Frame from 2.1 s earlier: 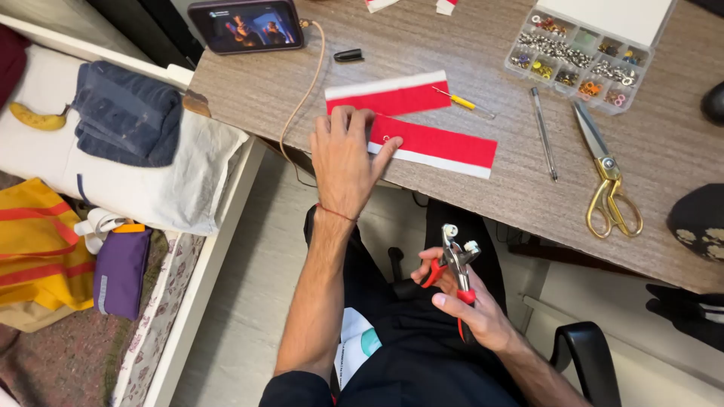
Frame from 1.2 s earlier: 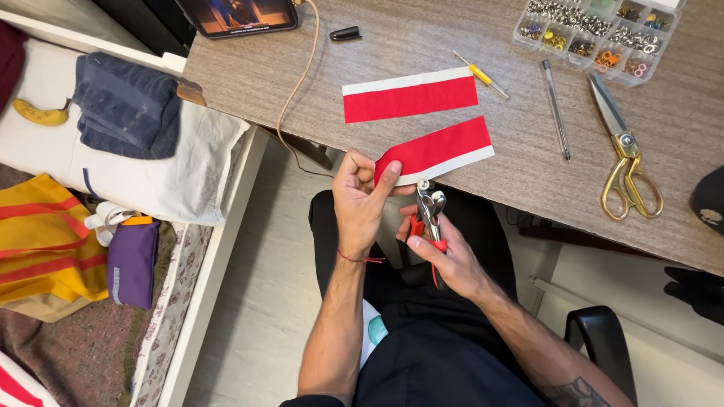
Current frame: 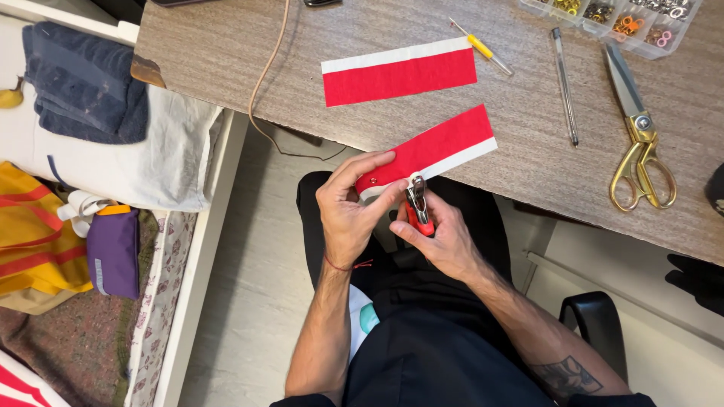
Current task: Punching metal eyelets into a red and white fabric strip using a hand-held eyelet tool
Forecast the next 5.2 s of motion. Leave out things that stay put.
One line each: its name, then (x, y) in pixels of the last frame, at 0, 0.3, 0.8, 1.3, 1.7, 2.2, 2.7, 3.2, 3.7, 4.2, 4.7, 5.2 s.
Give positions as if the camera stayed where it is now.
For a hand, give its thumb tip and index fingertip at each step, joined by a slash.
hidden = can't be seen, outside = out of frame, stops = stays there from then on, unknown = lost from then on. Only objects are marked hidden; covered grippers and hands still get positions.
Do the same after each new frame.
red and white fabric strip with eyelets: (428, 151) (428, 154) (425, 160) (429, 170) (432, 180) (430, 188) (432, 196) (418, 185) (429, 176) (430, 214) (428, 220) (421, 220)
red-handled eyelet pliers: (420, 208) (420, 209) (425, 218) (433, 222) (436, 226) (437, 231) (439, 233) (436, 215) (445, 219) (455, 232) (452, 225) (446, 228)
left hand: (408, 182)/(392, 155) (407, 181)/(393, 157) (405, 186)/(394, 162) (414, 196)/(402, 173) (421, 208)/(407, 185) (426, 214)/(415, 195) (428, 219)/(417, 202) (426, 224)/(393, 185) (428, 244)/(388, 178) (448, 311)/(482, 239) (470, 273)/(471, 237) (467, 258)/(453, 247)
right hand: (394, 225)/(401, 215) (396, 217)/(400, 205) (402, 230)/(397, 214) (399, 228)/(412, 218) (399, 224)/(419, 227) (395, 226)/(421, 222) (397, 228)/(421, 234) (416, 222)/(431, 227) (407, 228)/(420, 242) (408, 252)/(410, 250) (397, 245)/(412, 248) (378, 233)/(405, 246)

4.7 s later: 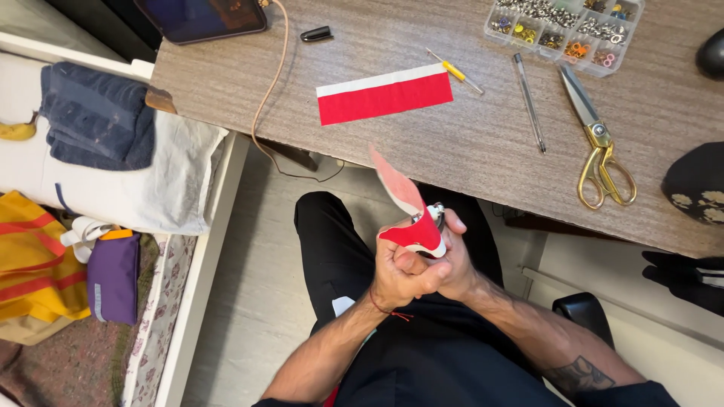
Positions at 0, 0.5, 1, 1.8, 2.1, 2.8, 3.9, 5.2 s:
red and white fabric strip with eyelets: (416, 220) (409, 219) (416, 219) (418, 212) (404, 213) (383, 212) (385, 218) (434, 228)
red-handled eyelet pliers: (438, 224) (432, 224) (440, 223) (437, 237) (443, 250) (415, 253) (431, 279) (450, 272)
left hand: (456, 262)/(455, 233) (450, 246)/(438, 240) (430, 287)/(376, 197) (398, 231)/(393, 231) (384, 225)/(380, 230) (359, 217)/(352, 220) (406, 238)/(386, 213) (427, 262)/(428, 255)
right hand: (390, 246)/(404, 250) (372, 235)/(397, 246) (384, 233)/(422, 252) (401, 239)/(412, 218) (403, 266)/(390, 205) (432, 261)/(407, 228) (440, 303)/(403, 266) (414, 282)/(441, 229)

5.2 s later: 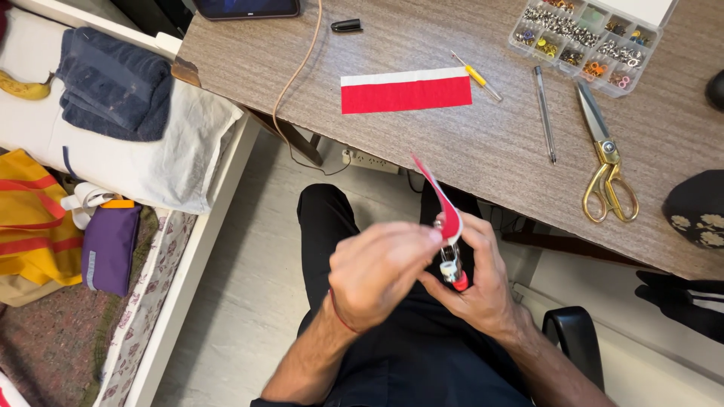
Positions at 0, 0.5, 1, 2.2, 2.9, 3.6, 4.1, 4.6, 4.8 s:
red and white fabric strip with eyelets: (448, 215) (448, 264) (470, 249) (433, 213) (457, 218) (441, 237) (446, 214) (393, 215) (391, 215)
red-handled eyelet pliers: (452, 267) (470, 300) (459, 286) (448, 245) (464, 232) (448, 258) (455, 232) (443, 242) (441, 237)
left hand: (438, 247)/(441, 240) (455, 336)/(467, 343) (453, 288)/(435, 253) (426, 243)/(417, 193) (453, 273)/(435, 205) (460, 259)/(457, 265) (472, 290)/(441, 197) (413, 236)/(405, 236) (401, 226)/(402, 238)
right hand: (416, 274)/(448, 224) (450, 245)/(449, 233) (436, 279)/(458, 245) (414, 237)/(418, 230) (422, 232)/(429, 245) (409, 253)/(417, 265) (416, 238)/(426, 249) (437, 235)/(447, 235) (428, 238)/(428, 212)

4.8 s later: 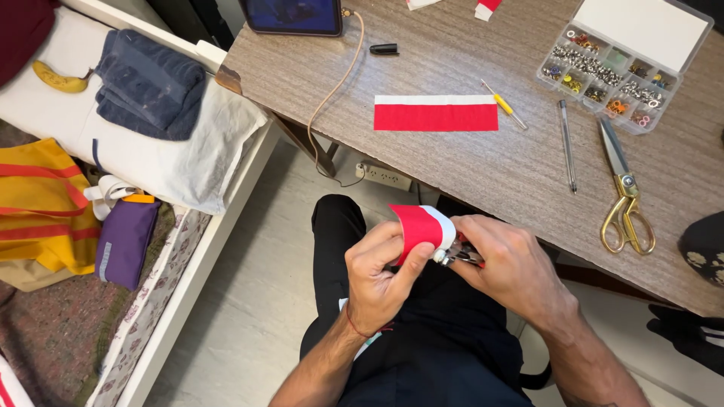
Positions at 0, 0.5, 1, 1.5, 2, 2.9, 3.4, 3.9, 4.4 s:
red and white fabric strip with eyelets: (422, 228) (377, 220) (363, 232) (376, 236) (385, 227) (422, 247) (447, 252) (449, 269) (463, 263)
red-handled eyelet pliers: (462, 254) (477, 242) (483, 210) (496, 175) (502, 170) stops
left hand: (432, 240)/(431, 251) (369, 236)/(378, 226) (379, 256)/(370, 242) (373, 245)/(367, 220) (395, 258)/(369, 210) (432, 292)/(421, 239) (443, 309)/(443, 260) (452, 313)/(443, 270) (459, 303)/(458, 265)
right hand: (449, 255)/(451, 229) (464, 258)/(457, 226) (470, 228)/(479, 191) (474, 190)/(503, 159) (480, 181)/(505, 150) (434, 275)/(426, 245) (445, 285)/(441, 254) (454, 296)/(444, 280) (463, 290)/(457, 282)

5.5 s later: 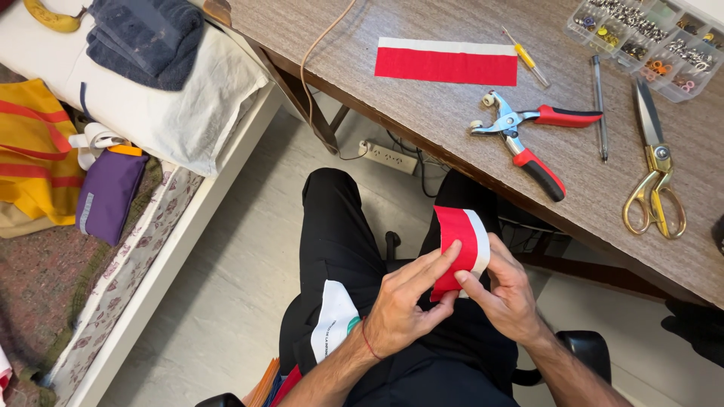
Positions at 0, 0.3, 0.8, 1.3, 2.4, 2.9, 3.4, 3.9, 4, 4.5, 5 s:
red and white fabric strip with eyelets: (463, 244) (464, 245) (454, 241) (436, 250) (436, 254) (438, 257) (443, 255) (438, 257) (434, 251) (428, 245) (419, 246)
left hand: (455, 286)/(457, 246) (456, 288)/(459, 248) (454, 286)/(451, 245) (442, 281)/(435, 256) (441, 284)/(410, 227) (440, 289)/(407, 229) (444, 291)/(426, 244) (446, 293)/(446, 266) (445, 292)/(444, 258) (437, 285)/(439, 253) (433, 279)/(428, 244)
right hand: (459, 273)/(455, 260) (460, 273)/(455, 259) (460, 270)/(458, 260) (449, 278)/(447, 271) (448, 281)/(446, 270) (449, 286)/(447, 275) (449, 289)/(451, 282) (448, 283)/(450, 269) (446, 286)/(451, 262) (441, 287)/(446, 259) (437, 289)/(441, 255)

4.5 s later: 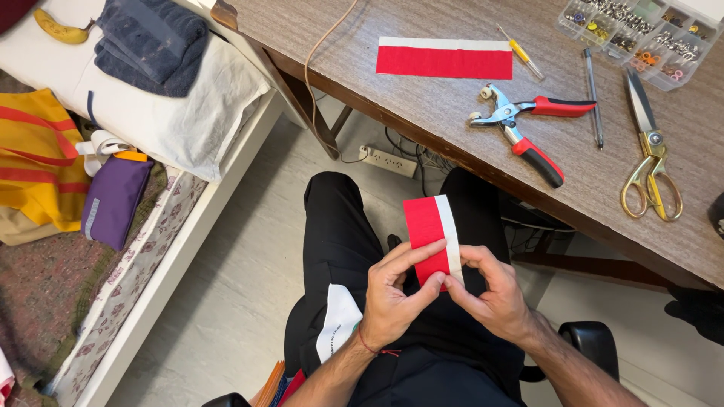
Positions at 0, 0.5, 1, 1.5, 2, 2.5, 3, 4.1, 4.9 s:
red and white fabric strip with eyelets: (432, 236) (423, 238) (410, 233) (413, 241) (428, 257) (425, 253) (417, 246) (431, 48) (442, 16)
left hand: (442, 273)/(443, 242) (438, 268)/(432, 233) (424, 262)/(412, 228) (425, 270)/(417, 239) (434, 272)/(415, 235) (428, 268)/(412, 235) (420, 258)/(413, 229) (427, 75)/outside (455, 107)/(458, 69)
right hand: (445, 278)/(450, 251) (442, 281)/(445, 247) (437, 281)/(436, 271) (429, 295)/(433, 280) (435, 287)/(437, 276) (435, 284)/(437, 279) (433, 285)/(435, 280) (461, 262)/(466, 226) (511, 150)/(523, 133)

